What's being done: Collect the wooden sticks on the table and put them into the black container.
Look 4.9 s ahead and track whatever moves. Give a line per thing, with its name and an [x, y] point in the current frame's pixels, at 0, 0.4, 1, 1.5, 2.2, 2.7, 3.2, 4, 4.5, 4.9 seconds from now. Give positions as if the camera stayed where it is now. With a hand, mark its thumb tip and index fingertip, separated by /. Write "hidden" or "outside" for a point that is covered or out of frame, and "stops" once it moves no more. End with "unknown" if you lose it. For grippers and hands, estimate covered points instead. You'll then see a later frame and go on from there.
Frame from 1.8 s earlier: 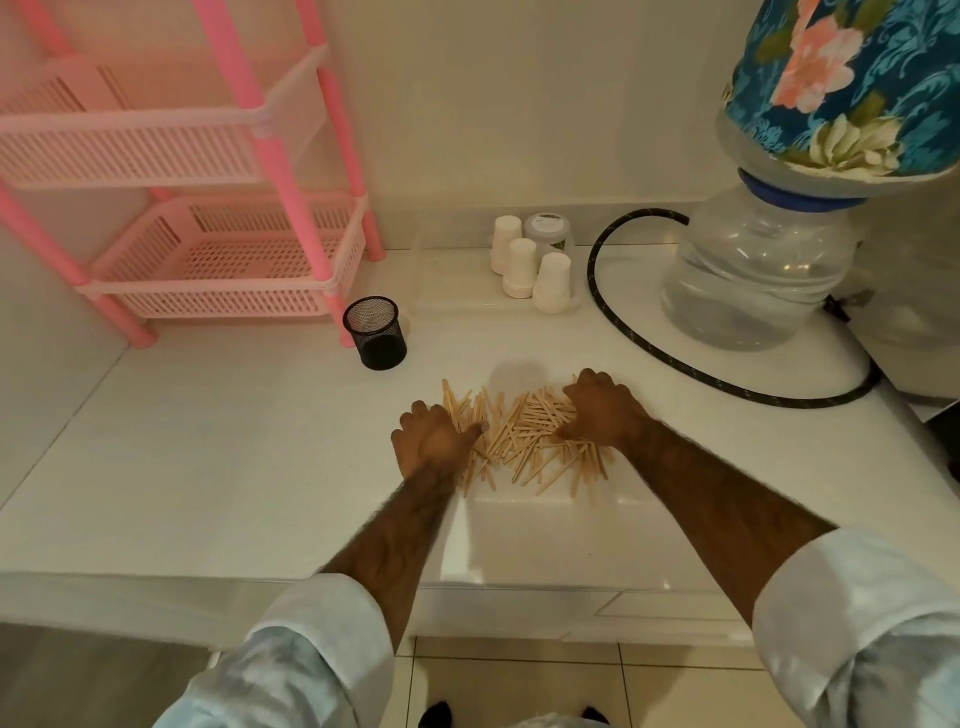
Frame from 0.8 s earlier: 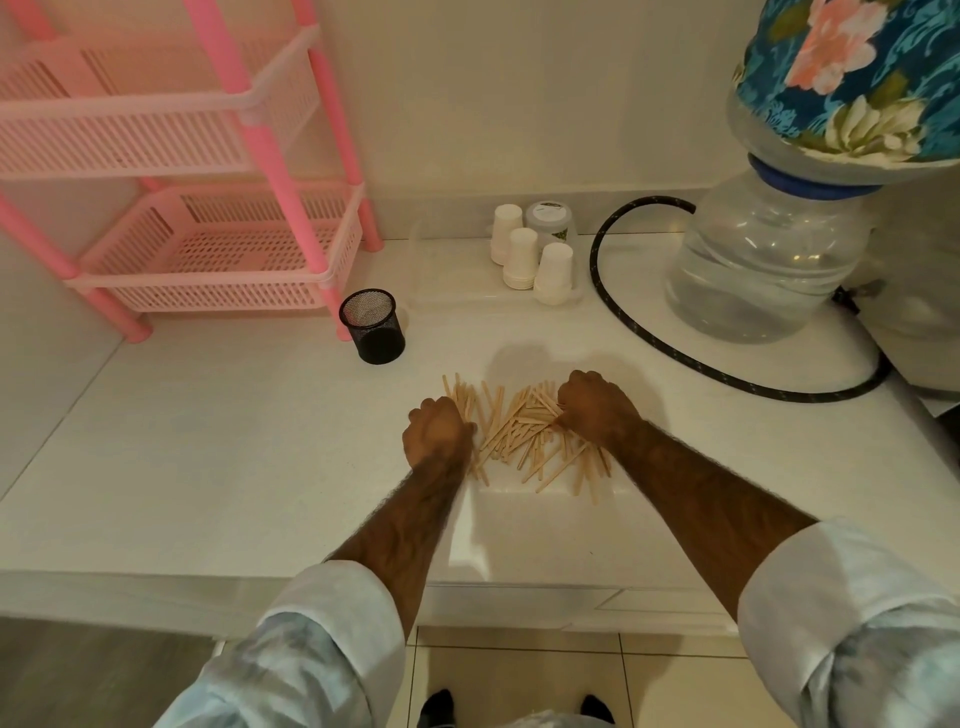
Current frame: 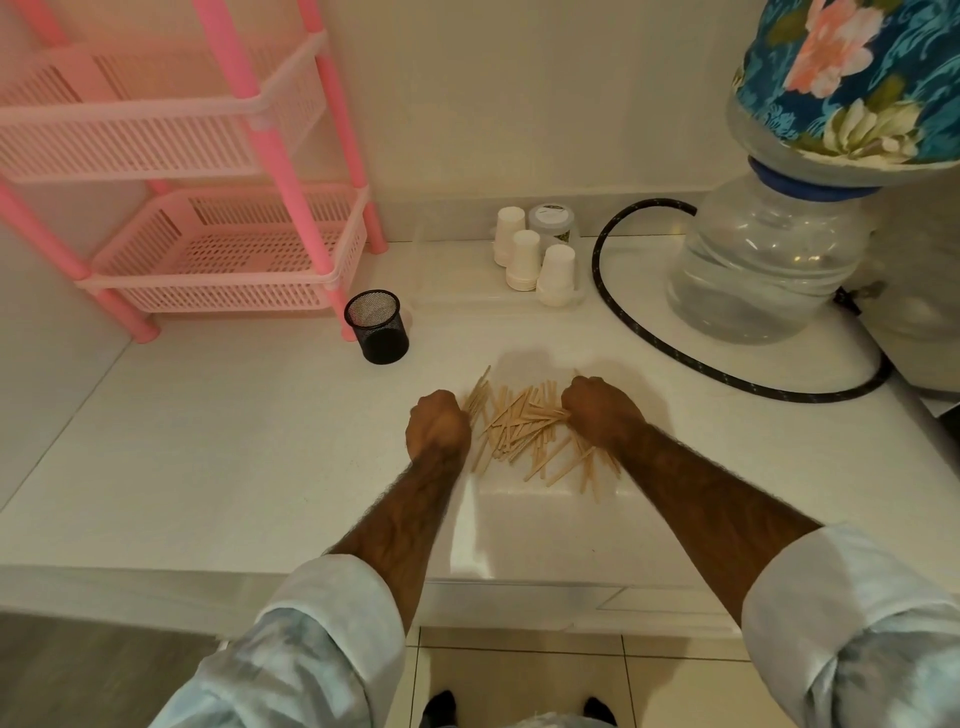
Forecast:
bunch of wooden sticks: [471, 402] [475, 395] [465, 372] [421, 354] [341, 264] [363, 285] [378, 332] stops
bunch of wooden sticks: [561, 413] [564, 409] [550, 380] [517, 353] [387, 259] [377, 282] [382, 331] hidden hidden hidden
left hand: [463, 409]/[457, 417] [463, 404]/[461, 413] [455, 397]/[450, 388] [406, 376]/[423, 373] [344, 285]/[351, 280] [363, 303]/[367, 302] [350, 304]/[358, 298] [475, 430]/[445, 431] [467, 436]/[441, 429] [457, 436]/[443, 430]
right hand: [577, 409]/[574, 408] [590, 403]/[583, 408] [572, 386]/[567, 392] [522, 360]/[523, 366] [389, 265]/[394, 280] [383, 295]/[382, 304] [407, 293]/[395, 294] [560, 410]/[555, 403] [566, 422]/[564, 413] [566, 416]/[564, 414]

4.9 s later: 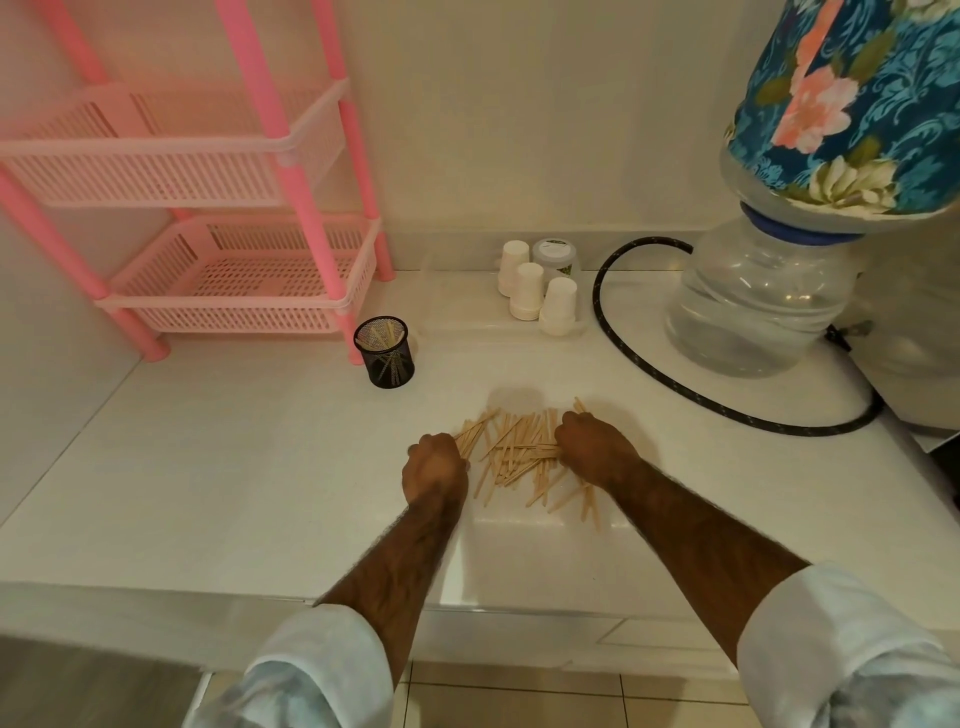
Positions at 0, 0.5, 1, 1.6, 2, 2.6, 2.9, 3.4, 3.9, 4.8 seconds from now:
bunch of wooden sticks: [470, 438] [473, 439] [463, 417] [455, 402] [451, 398] [418, 375] [413, 362] [406, 367] [385, 351] [359, 303]
bunch of wooden sticks: [554, 449] [555, 440] [544, 423] [545, 415] [549, 406] [509, 373] [474, 375] [490, 398] [476, 366] [379, 295]
left hand: [460, 461]/[447, 455] [450, 454]/[443, 454] [448, 438]/[445, 443] [444, 430]/[440, 415] [437, 420]/[440, 427] [405, 402]/[417, 402] [399, 390]/[416, 390] [394, 397]/[412, 395] [380, 385]/[391, 384] [365, 318]/[364, 321]
right hand: [567, 443]/[565, 441] [571, 432]/[568, 437] [570, 425]/[561, 430] [570, 422]/[561, 423] [573, 408]/[565, 413] [527, 386]/[518, 394] [494, 387]/[483, 399] [506, 404]/[499, 390] [495, 376]/[487, 384] [382, 307]/[383, 308]

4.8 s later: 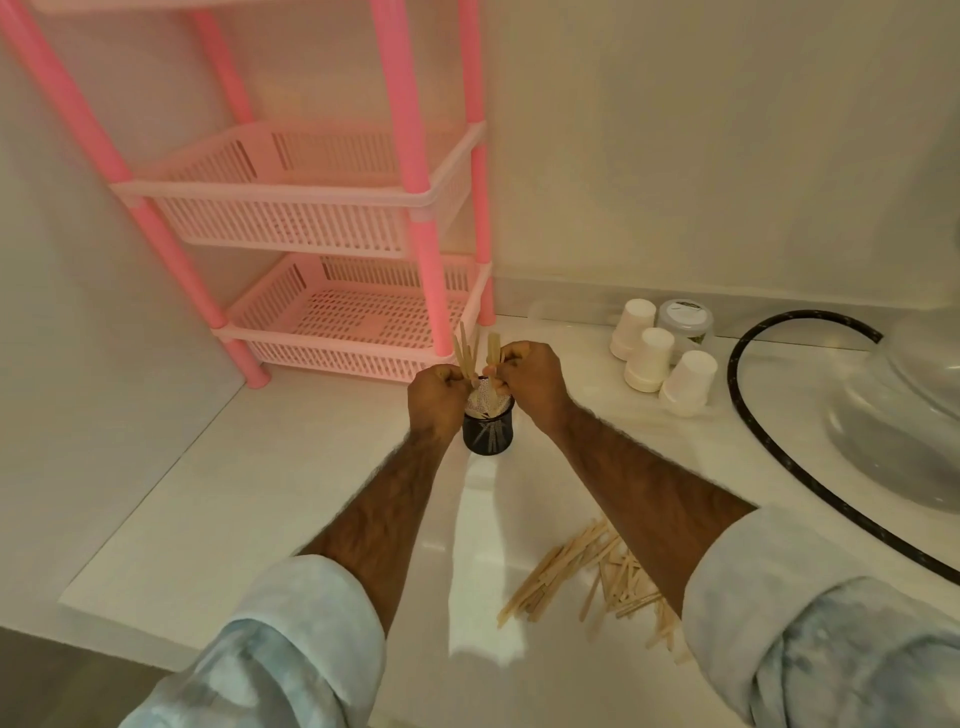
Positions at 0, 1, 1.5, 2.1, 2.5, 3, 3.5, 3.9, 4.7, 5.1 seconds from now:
bunch of wooden sticks: [468, 365] [488, 409] hidden hidden hidden hidden hidden hidden hidden hidden
bunch of wooden sticks: [494, 360] [500, 406] hidden hidden hidden hidden hidden hidden hidden hidden
bunch of wooden sticks: hidden hidden hidden [586, 566] [581, 561] [577, 560] [564, 518] [550, 502] [503, 429] [453, 354]
bunch of wooden sticks: hidden hidden hidden [735, 563] [734, 559] [732, 559] [702, 557] [689, 549] [649, 468] [552, 387]
left hand: [473, 383]/[471, 385] [462, 409]/[468, 409] [585, 568]/[543, 550] [577, 579]/[559, 568] [556, 577]/[551, 566] [553, 571]/[553, 573] [543, 541]/[545, 540] [535, 527]/[535, 527] [482, 460]/[506, 459] [450, 381]/[457, 374]
right hand: [494, 373]/[495, 374] [555, 386]/[542, 379] [702, 536]/[687, 531] [721, 597]/[714, 584] [719, 587]/[706, 579] [713, 583]/[702, 575] [720, 558]/[697, 547] [706, 544]/[694, 548] [661, 470]/[636, 471] [554, 390]/[539, 386]

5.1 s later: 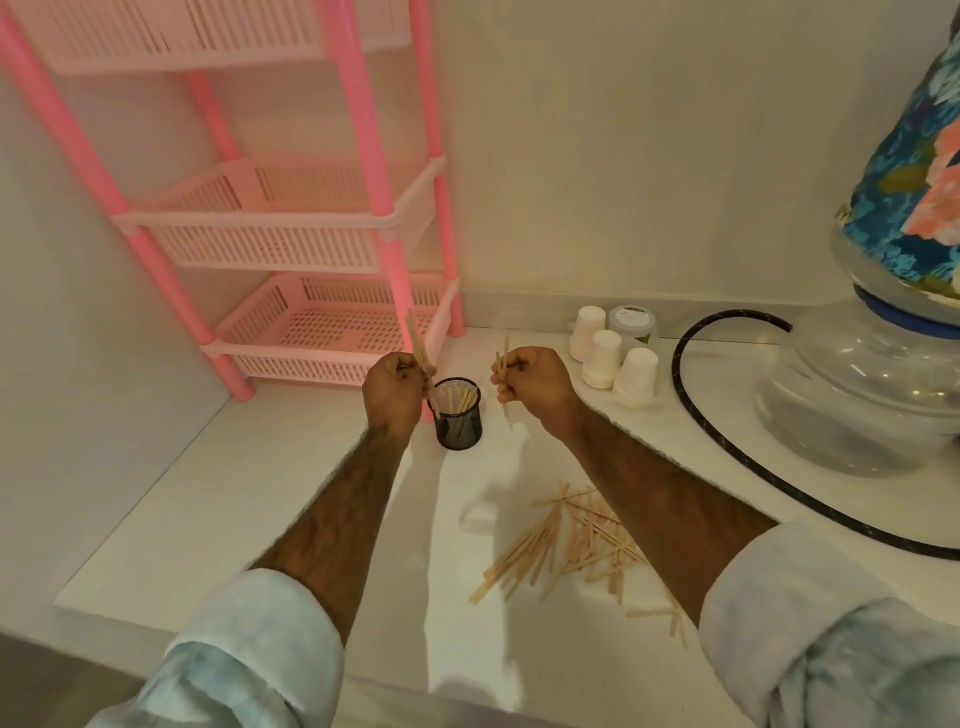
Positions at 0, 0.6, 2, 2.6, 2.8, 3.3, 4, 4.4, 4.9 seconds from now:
bunch of wooden sticks: [422, 354] [433, 351] [454, 386] [460, 407] hidden hidden hidden hidden hidden
bunch of wooden sticks: [504, 375] [463, 352] [471, 390] hidden hidden hidden hidden hidden hidden
bunch of wooden sticks: hidden hidden hidden [548, 528] [552, 526] [549, 528] [542, 518] [542, 514] [534, 501]
bunch of wooden sticks: hidden hidden hidden [681, 542] [676, 543] [666, 533] [661, 526] stops
left hand: [419, 378]/[425, 371] [426, 362]/[429, 356] [460, 399]/[465, 408] [549, 538]/[513, 539] [560, 547]/[525, 543] [553, 549]/[527, 542] [522, 546]/[519, 534] [516, 534]/[517, 535] [511, 530]/[513, 528]
right hand: [510, 382]/[496, 378] [466, 360]/[458, 358] [550, 392]/[539, 388] [713, 555]/[715, 562] [687, 551]/[701, 560] [650, 550]/[685, 545] [682, 543]/[690, 539] stops

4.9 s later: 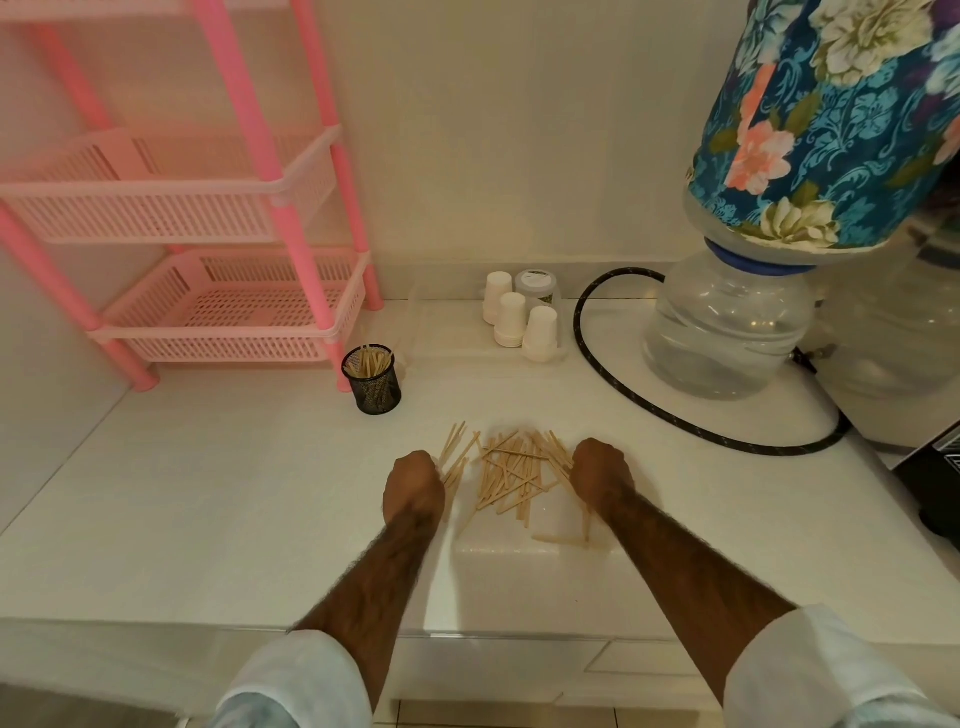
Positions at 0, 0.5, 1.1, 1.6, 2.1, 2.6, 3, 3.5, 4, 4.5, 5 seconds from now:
bunch of wooden sticks: [449, 449] [443, 444] [400, 398] [331, 327] [345, 324] [360, 359] [368, 363] [368, 363] hidden hidden hidden
bunch of wooden sticks: [561, 456] [559, 450] [536, 402] [454, 346] [379, 320] [372, 351] [375, 362] [375, 362] hidden hidden hidden
bunch of wooden sticks: hidden hidden [437, 488] [437, 488] [437, 488] [437, 488] [437, 488] [437, 488] [437, 488] [459, 472] [459, 472]
left hand: [427, 476]/[430, 476] [420, 469]/[425, 469] [385, 425]/[404, 421] [329, 349]/[339, 342] [348, 339]/[350, 337] [355, 362]/[358, 358] [349, 361]/[355, 355] [386, 417]/[383, 419] [470, 490]/[438, 491] [455, 495]/[442, 489] [453, 491]/[444, 488]
right hand: [578, 462]/[580, 463] [581, 452]/[578, 460] [540, 412]/[535, 415] [447, 336]/[441, 337] [375, 315]/[372, 317] [371, 337]/[368, 338] [384, 333]/[378, 332] [477, 375]/[471, 380] [606, 465]/[597, 463] [580, 478]/[578, 472] [569, 474]/[573, 474]

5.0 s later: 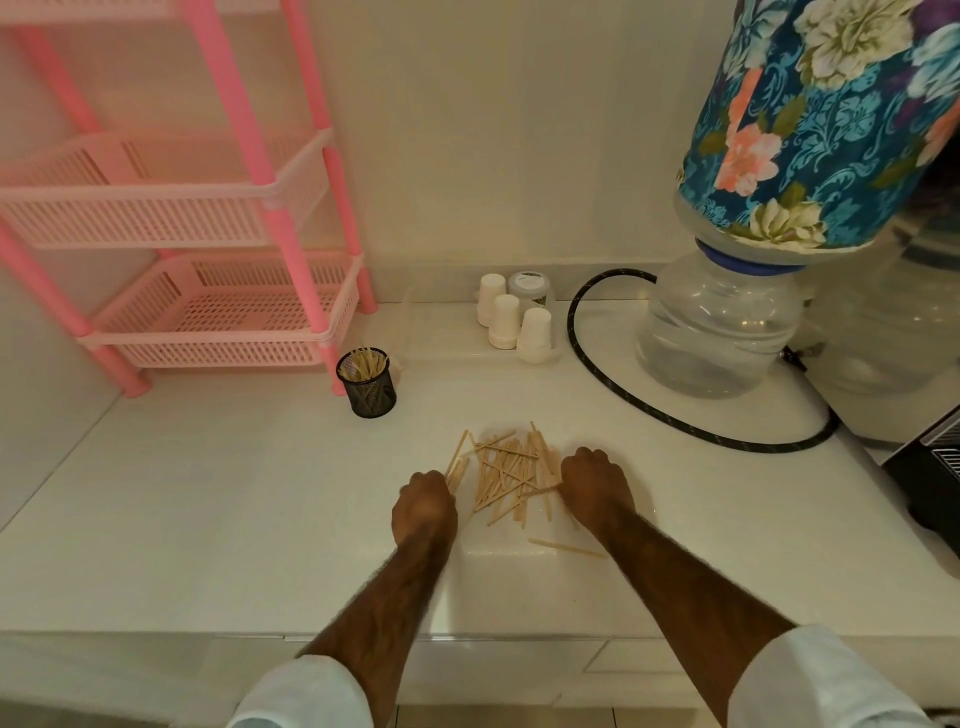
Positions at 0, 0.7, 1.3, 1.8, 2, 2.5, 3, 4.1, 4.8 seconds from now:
bunch of wooden sticks: [456, 474] [453, 471] [457, 471] [459, 474] [460, 474] [458, 475] [454, 477] [434, 454] [427, 446]
bunch of wooden sticks: [549, 471] [545, 464] [540, 464] [537, 461] [536, 460] [539, 461] [539, 443] [531, 435] [529, 436]
left hand: [450, 493]/[441, 490] [445, 492]/[438, 487] [457, 493]/[443, 488] [449, 495]/[441, 484] [449, 493]/[441, 482] [443, 489]/[442, 484] [439, 484]/[442, 487] [423, 468]/[427, 472] [413, 462]/[425, 466]
right hand: [566, 474]/[569, 474] [571, 466]/[574, 463] [545, 474]/[560, 463] [540, 468]/[559, 460] [545, 468]/[557, 462] [560, 461]/[558, 467] [557, 459]/[557, 468] [557, 451]/[552, 460] [551, 451]/[553, 451]

